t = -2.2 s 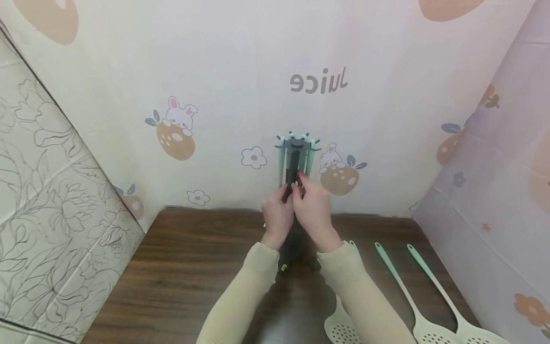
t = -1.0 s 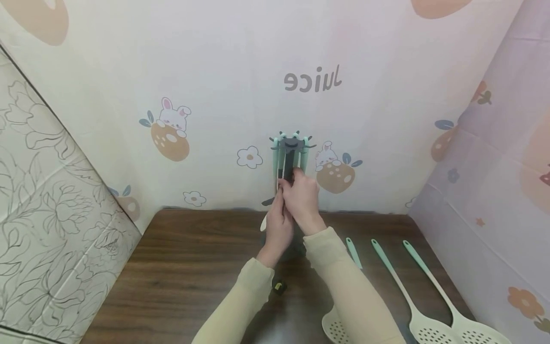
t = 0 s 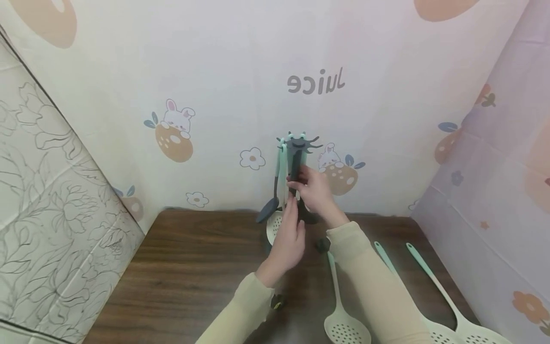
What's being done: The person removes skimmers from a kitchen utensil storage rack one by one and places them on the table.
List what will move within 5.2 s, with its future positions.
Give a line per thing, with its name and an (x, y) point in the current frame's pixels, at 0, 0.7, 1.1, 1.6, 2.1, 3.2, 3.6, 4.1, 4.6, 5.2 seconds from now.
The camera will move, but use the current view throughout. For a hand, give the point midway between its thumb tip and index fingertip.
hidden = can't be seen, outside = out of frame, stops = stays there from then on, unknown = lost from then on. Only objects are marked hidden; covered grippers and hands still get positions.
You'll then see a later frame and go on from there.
dark gray utensil rack: (295, 177) (295, 176) (294, 177) (295, 194) (295, 196) (288, 194) stops
white skimmer with mint handle: (280, 196) (282, 195) (282, 196) (285, 200) (290, 202) (293, 204) (293, 204) (294, 207) stops
left hand: (308, 209) (298, 232) (293, 232) (291, 228) (289, 226) (296, 212) (299, 208) (304, 211) (304, 212) (305, 215)

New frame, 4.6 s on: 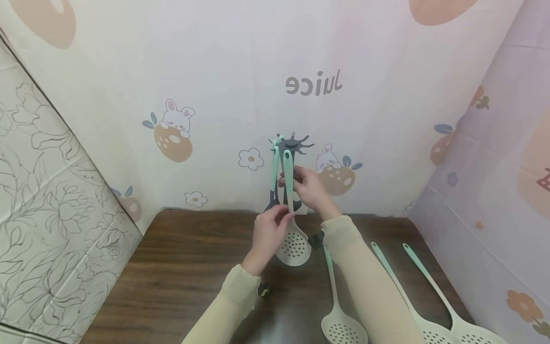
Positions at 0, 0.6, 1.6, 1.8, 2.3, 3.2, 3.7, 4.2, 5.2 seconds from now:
white skimmer with mint handle: (290, 209) (291, 211) (290, 211) (290, 212) (284, 221) (252, 239) (242, 247) (245, 253) (247, 271)
left hand: (302, 212) (303, 215) (301, 216) (302, 217) (296, 225) (261, 236) (252, 240) (254, 247) (256, 269)

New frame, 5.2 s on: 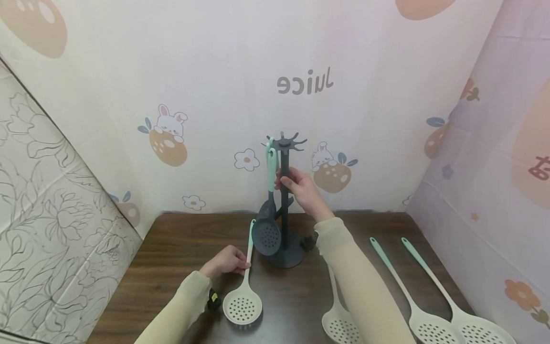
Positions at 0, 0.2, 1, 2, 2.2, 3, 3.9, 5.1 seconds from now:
left hand: (256, 268) (257, 271) (257, 274) (256, 274) (256, 274) (255, 274) (256, 274) (268, 246)

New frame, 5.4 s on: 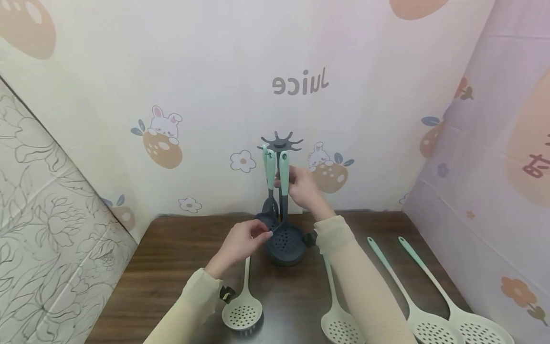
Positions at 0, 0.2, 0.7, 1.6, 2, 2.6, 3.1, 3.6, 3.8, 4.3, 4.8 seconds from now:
dark gray skimmer with mint handle: (284, 207) (284, 207) (286, 208) (283, 209) (281, 210) (282, 212) (278, 211) (270, 212) (266, 214) (255, 223) (245, 236)
left hand: (277, 233) (281, 227) (293, 218) (295, 220) (293, 220) (294, 221) (291, 219) (284, 218) (279, 220) (268, 229) (257, 239)

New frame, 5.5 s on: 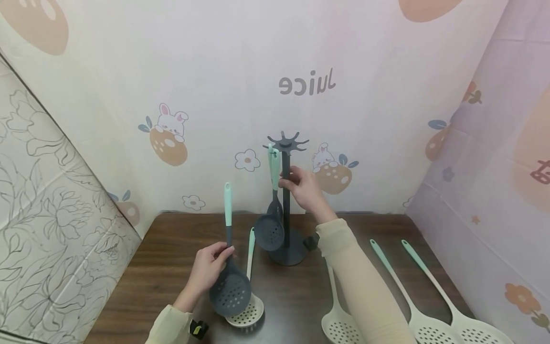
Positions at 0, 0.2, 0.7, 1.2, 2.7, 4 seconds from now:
dark gray skimmer with mint handle: (229, 248) (226, 251) (219, 255) (213, 261) (214, 271) (214, 273)
left hand: (241, 251) (237, 253) (229, 257) (223, 260) (224, 273) (221, 277)

